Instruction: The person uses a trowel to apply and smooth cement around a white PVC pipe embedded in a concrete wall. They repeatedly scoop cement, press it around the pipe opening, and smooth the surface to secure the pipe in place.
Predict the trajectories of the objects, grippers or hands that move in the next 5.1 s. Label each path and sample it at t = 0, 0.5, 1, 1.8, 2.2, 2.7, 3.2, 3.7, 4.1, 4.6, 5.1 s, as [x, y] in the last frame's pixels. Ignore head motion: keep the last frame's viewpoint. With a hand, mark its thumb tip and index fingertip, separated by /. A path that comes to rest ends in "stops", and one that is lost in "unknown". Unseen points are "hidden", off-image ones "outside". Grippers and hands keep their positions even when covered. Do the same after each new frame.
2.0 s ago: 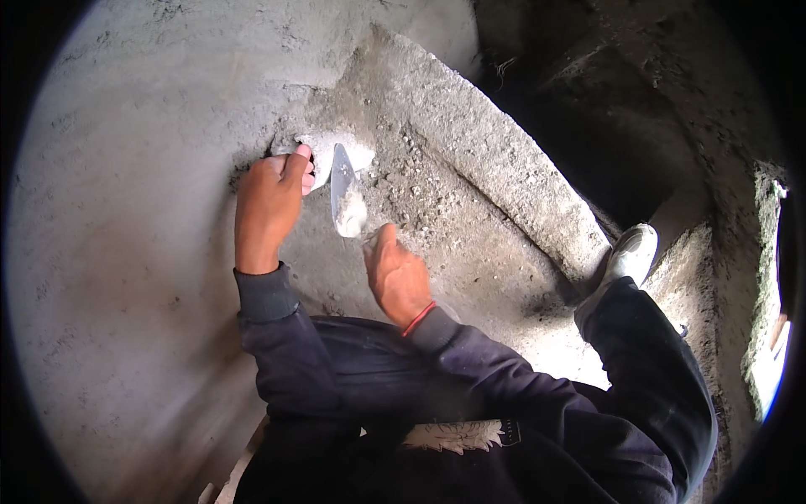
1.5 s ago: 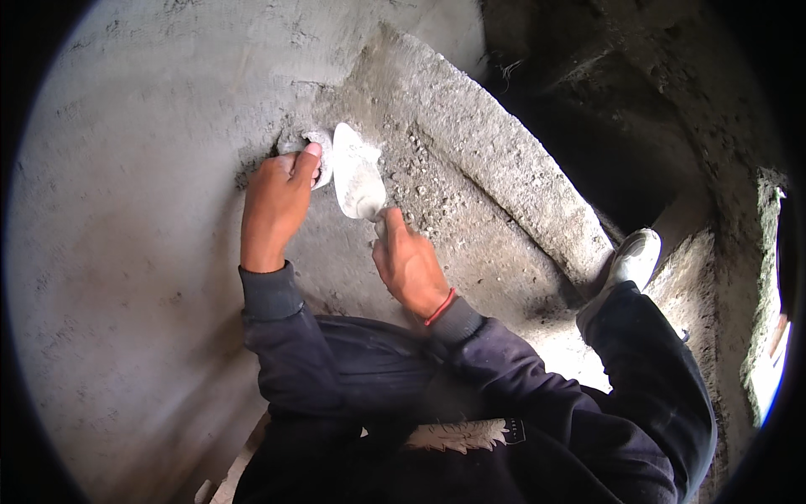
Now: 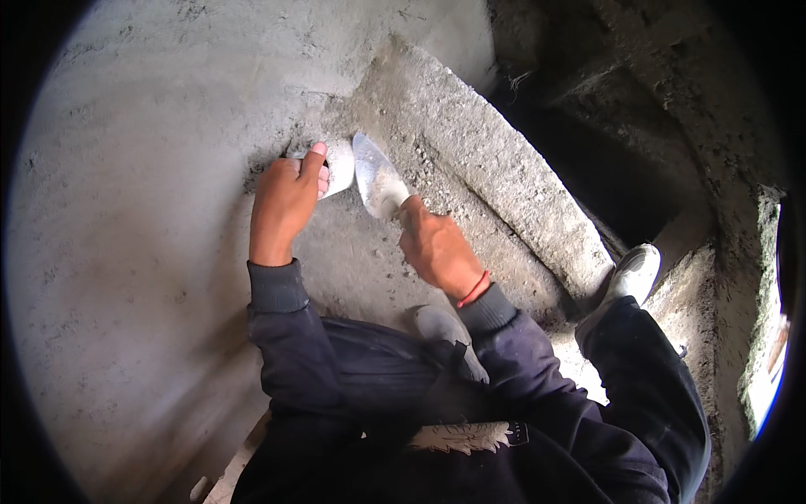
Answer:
pointed metal trowel: [382, 188] [379, 181] [383, 204] [372, 211] [361, 210] [391, 169] [434, 153] [397, 197] [408, 193] [407, 203] [418, 195]
left hand: [322, 143]/[319, 179] [320, 142]/[320, 174] [324, 151]/[318, 171] [311, 150]/[323, 169] [309, 149]/[323, 170] [290, 146]/[306, 159] [324, 166]/[318, 171] [331, 168]/[325, 173] [330, 170]/[320, 177] [340, 168]/[332, 173] [345, 166]/[337, 168]
right hand: [404, 235]/[407, 208] [401, 235]/[406, 207] [380, 255]/[391, 233] [368, 258]/[379, 239] [358, 261]/[372, 239] [382, 230]/[398, 200] [405, 229]/[421, 215] [395, 266]/[403, 251] [398, 263]/[411, 247] [389, 272]/[407, 253] [403, 259]/[417, 242]

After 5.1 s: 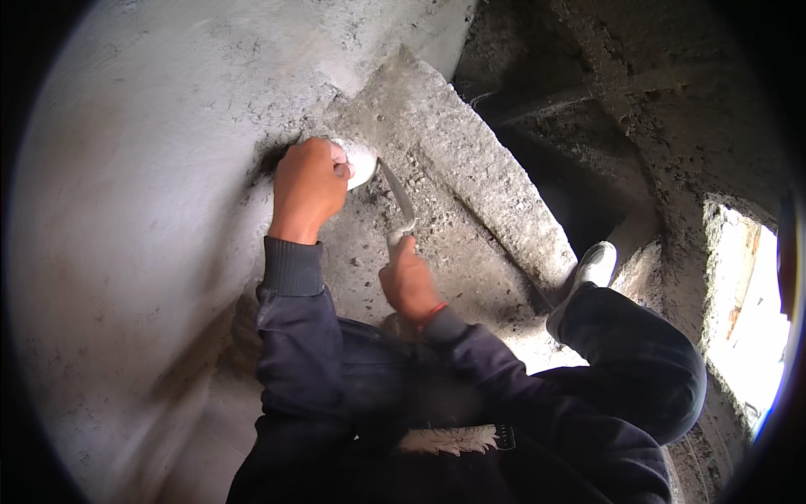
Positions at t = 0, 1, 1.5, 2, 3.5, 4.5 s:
pointed metal trowel: [404, 203] [400, 200] [405, 194] [425, 190] [400, 196] [392, 209]
left hand: [349, 168]/[338, 170] [344, 169]/[334, 170] [346, 167]/[337, 169] [341, 168]/[335, 168] [350, 165]/[341, 165] [303, 144]/[291, 159]
right hand: [390, 266]/[403, 249] [385, 270]/[401, 245] [394, 259]/[408, 235] [416, 256]/[428, 235] [373, 264]/[389, 245] [403, 240]/[407, 245]

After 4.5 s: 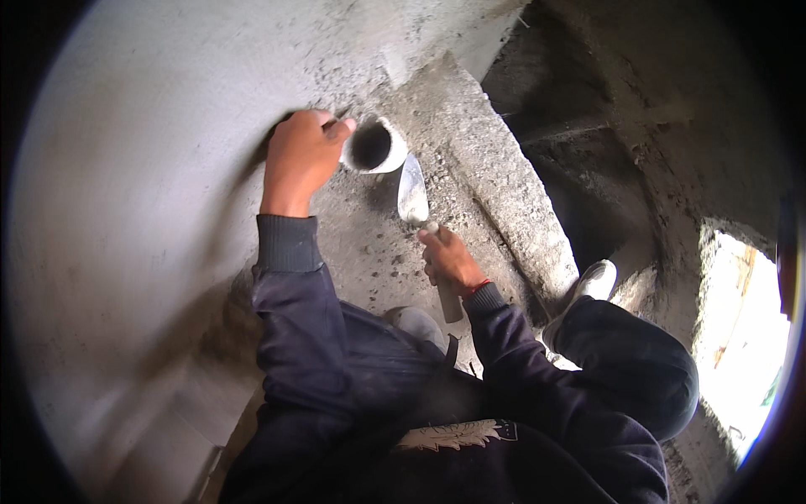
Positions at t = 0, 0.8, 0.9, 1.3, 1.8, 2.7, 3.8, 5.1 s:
pointed metal trowel: [413, 202] [499, 101] [498, 98] [580, 67] [514, 97] [429, 137] [407, 112] [396, 124]
left hand: [349, 118]/[331, 132] [377, 147]/[374, 156] [370, 149]/[373, 157] [355, 146]/[358, 164] [294, 173]/[295, 167] [254, 215]/[273, 182] [262, 205]/[283, 170] [261, 198]/[286, 168]
right hand: [420, 232]/[421, 239] [516, 176]/[514, 168] [524, 184]/[519, 170] [599, 168]/[583, 146] [533, 193]/[532, 159] [500, 164]/[491, 136] [488, 94]/[454, 74] [407, 196]/[412, 186]

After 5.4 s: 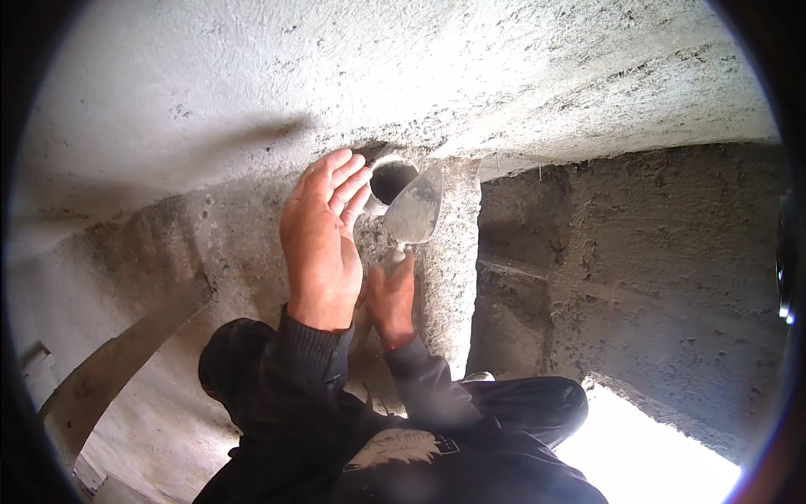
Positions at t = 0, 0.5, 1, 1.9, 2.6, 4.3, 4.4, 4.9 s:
pointed metal trowel: [413, 215] [428, 213] [420, 207] [528, 229] [414, 237] [379, 221] [380, 222] [408, 255]
left hand: [323, 160]/[342, 153] [323, 162]/[344, 155] [319, 164]/[337, 155] [337, 200]/[357, 189] [333, 224]/[367, 219] [375, 231]/[386, 232] [374, 234]/[389, 234] [441, 257]/[449, 261]
right hand: [376, 264]/[391, 254] [383, 265]/[393, 256] [383, 260]/[395, 248] [494, 290]/[499, 271] [448, 297]/[454, 275] [415, 281]/[420, 273] [418, 282]/[423, 274] [465, 308]/[456, 268]

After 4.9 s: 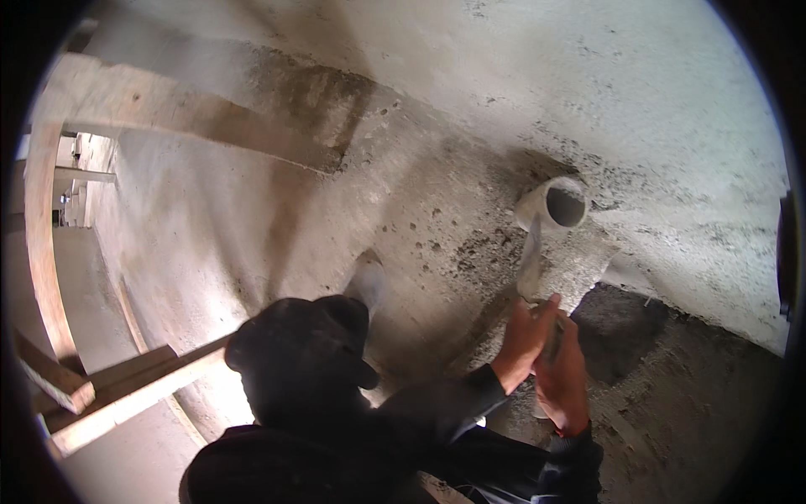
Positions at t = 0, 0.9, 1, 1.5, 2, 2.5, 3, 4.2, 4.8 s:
pointed metal trowel: [530, 271] [520, 237] [516, 237] [515, 230] [505, 215] [508, 209] [506, 213] [503, 216] [516, 203]
left hand: [554, 293]/[552, 303] [532, 291]/[518, 280] [525, 284]/[511, 274] [521, 275]/[508, 264] [509, 251]/[496, 243] [509, 247]/[494, 245] [513, 252]/[498, 249] [505, 259]/[490, 252] [514, 247]/[498, 236]
right hand: [538, 348]/[558, 311] [557, 397]/[573, 371] [555, 402]/[573, 376] [561, 385]/[576, 361] [552, 381]/[566, 359] [558, 381]/[568, 360] [560, 385]/[570, 364] [571, 383]/[581, 369] [566, 368]/[575, 355]

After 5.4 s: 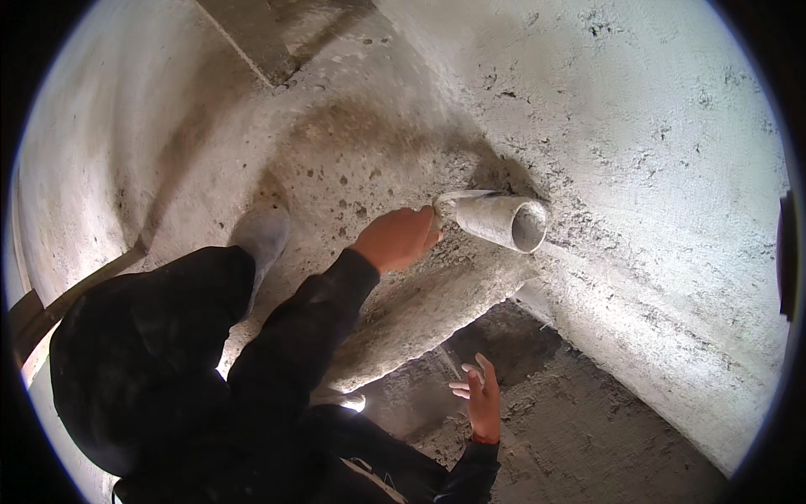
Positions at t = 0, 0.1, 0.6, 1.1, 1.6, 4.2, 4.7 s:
left hand: [437, 236]/[420, 223] [436, 247]/[417, 235] [428, 242]/[411, 232] [435, 246]/[421, 240] [437, 248]/[430, 234] [438, 242]/[420, 235] [426, 256]/[412, 251]
right hand: [474, 369]/[477, 356] [476, 373]/[480, 359] [479, 382]/[485, 365] [472, 389]/[480, 369] [471, 403]/[485, 381] unknown

